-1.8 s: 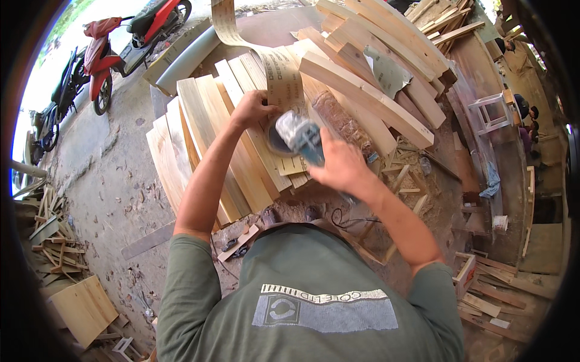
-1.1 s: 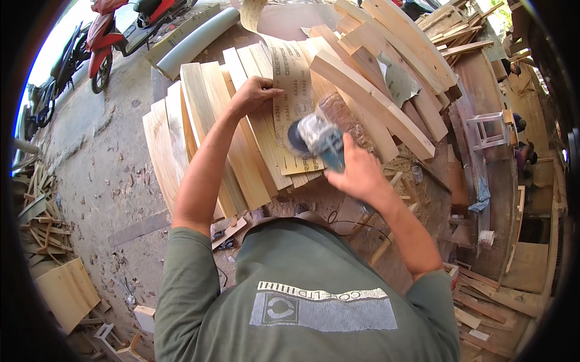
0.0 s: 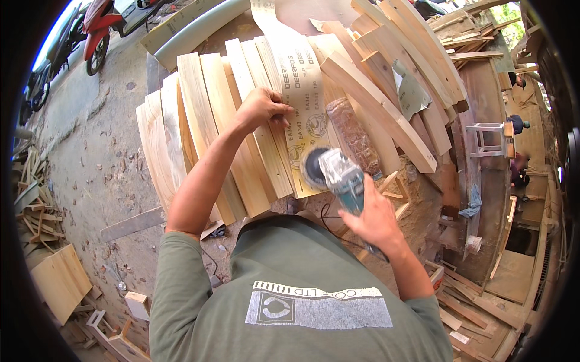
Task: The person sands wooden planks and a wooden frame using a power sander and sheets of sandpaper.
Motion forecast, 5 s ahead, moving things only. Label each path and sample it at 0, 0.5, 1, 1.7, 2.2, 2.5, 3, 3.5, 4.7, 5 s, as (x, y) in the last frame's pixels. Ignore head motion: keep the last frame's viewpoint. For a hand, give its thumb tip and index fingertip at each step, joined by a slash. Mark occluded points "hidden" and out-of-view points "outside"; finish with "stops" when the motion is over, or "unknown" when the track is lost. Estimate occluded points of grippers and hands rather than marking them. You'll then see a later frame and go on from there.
teal angle grinder sander: (344, 181) (340, 187) (326, 160) (348, 178) (326, 136) (351, 191) (342, 194) (333, 198) (324, 146) (342, 171)
long printed sandpaper strip: (301, 95) (304, 95) (301, 91) (300, 97) (295, 78) (298, 102) (301, 99) (301, 101) (296, 88) (298, 101)
left hand: (291, 109)/(291, 110) (292, 102)/(290, 102) (290, 100)/(289, 100) (288, 96)/(285, 101) (285, 92)/(284, 99) (284, 96)/(284, 100) (286, 95)/(285, 98) stops
right hand: (342, 213)/(364, 174) (343, 216)/(363, 178) (332, 189)/(350, 150) (348, 207)/(366, 176) (331, 166)/(348, 132) (352, 219)/(370, 184) (345, 216)/(362, 183) (339, 220)/(357, 185) (332, 182)/(348, 145) (343, 202)/(363, 168)

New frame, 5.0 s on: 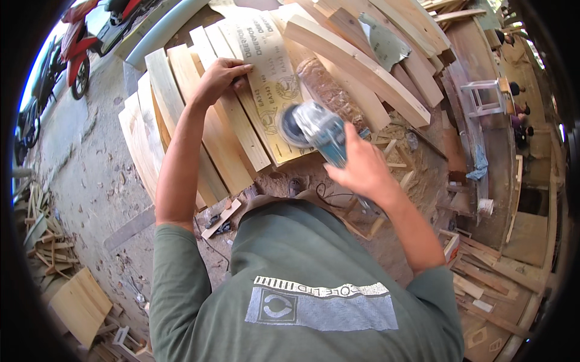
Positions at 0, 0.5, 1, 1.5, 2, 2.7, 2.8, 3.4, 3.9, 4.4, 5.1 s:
teal angle grinder sander: (324, 134) (302, 118) (338, 157) (296, 107) (325, 135) (372, 210) (388, 212) (383, 161) (266, 126) (209, 94) (220, 80)
long printed sandpaper strip: (267, 72) (263, 60) (268, 73) (260, 52) (269, 73) (268, 70) (269, 69) stops
left hand: (252, 67)/(255, 70) (248, 67)/(253, 71) (248, 67)/(252, 70) (250, 62)/(251, 71) (248, 59)/(250, 68) (242, 59)/(244, 69) (235, 56)/(238, 68) (315, 217)/(312, 200) (291, 224)/(264, 172) (218, 142)/(199, 139) (222, 116)/(203, 111)
right hand: (331, 167)/(347, 128) (316, 149)/(326, 112) (344, 189)/(360, 149) (307, 136)/(319, 99) (335, 167)/(348, 129) (366, 237)/(384, 200) (383, 237)/(385, 203) (404, 182)/(363, 157) (301, 203)/(305, 154) (348, 212)/(357, 203) (338, 231)/(344, 226)

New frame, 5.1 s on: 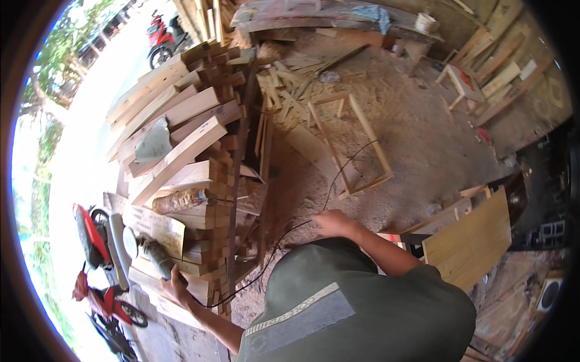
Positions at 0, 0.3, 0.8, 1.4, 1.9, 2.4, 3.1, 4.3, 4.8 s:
black power cord with plug: (295, 228) (295, 228) (295, 228) (295, 228) (295, 228) (328, 194) (309, 176) (280, 180) (275, 179)
left hand: (174, 267)/(171, 272) (174, 268)/(165, 280) (171, 273)/(157, 282) (311, 205)/(309, 208) (298, 212)/(293, 205) (304, 231)/(295, 223) (349, 169)/(344, 166) (311, 241)/(297, 242) (313, 238)/(298, 242)
right hand: (314, 232)/(317, 222) (347, 220)/(349, 214) (356, 219)/(359, 219) (364, 207)/(367, 210) (364, 203)/(368, 207) (370, 153)/(368, 160) (353, 136)/(351, 136) (246, 170)/(241, 161) (236, 166)/(233, 157)

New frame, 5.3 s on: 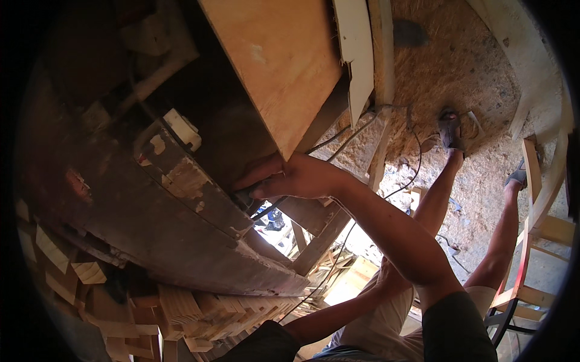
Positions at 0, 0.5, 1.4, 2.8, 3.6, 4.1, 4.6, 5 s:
black power cord with plug: (399, 188) (399, 174) (398, 186) (394, 178) hidden hidden hidden hidden
left hand: (421, 274)/(407, 247) (417, 267)/(406, 242) (424, 267)/(418, 242) (412, 269)/(409, 255) (443, 237)/(434, 213) (540, 133)/(533, 110) unknown
right hand: (257, 197)/(240, 188) (244, 185)/(240, 179) (252, 173)/(252, 168) (240, 200)/(241, 196) unknown

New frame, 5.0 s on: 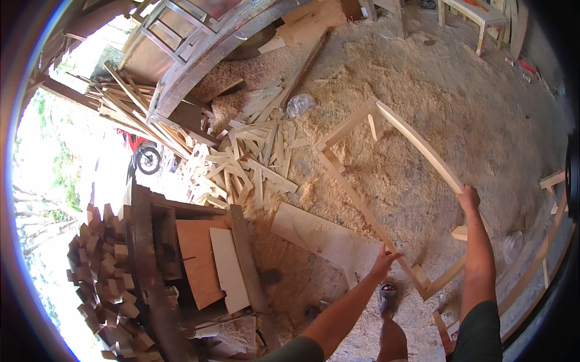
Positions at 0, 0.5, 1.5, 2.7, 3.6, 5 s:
left hand: (402, 254)/(385, 244) (346, 319)/(339, 304) unknown
right hand: (459, 198)/(465, 187) (422, 304)/(440, 293) outside/(320, 359) outside unknown

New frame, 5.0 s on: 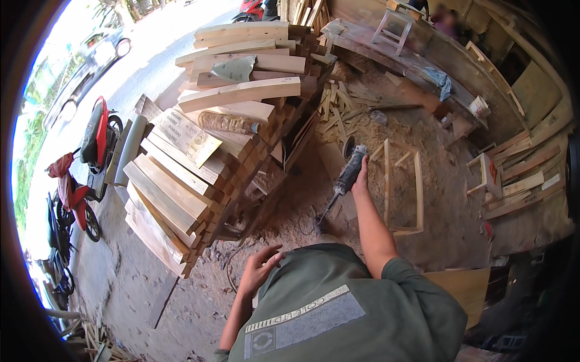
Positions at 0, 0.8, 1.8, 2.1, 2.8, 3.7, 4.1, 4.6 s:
teal angle grinder sander: (351, 170) (348, 182) (341, 185) (339, 187) (341, 188) (335, 177) (356, 174) (348, 170)
left hand: (281, 256)/(282, 247) (270, 243)/(270, 237) (275, 252)/(272, 245) (286, 253)/(283, 246) (263, 234)/(262, 229) (176, 136)/(170, 132) (190, 139)/(199, 118) (182, 135)/(174, 128)
right hand: (368, 156)/(352, 161) (361, 168)/(344, 176) (360, 171)/(338, 178) (358, 174)/(338, 181) (353, 175)/(335, 185) (347, 161)/(329, 163) (367, 163)/(349, 163) (358, 160)/(340, 161)

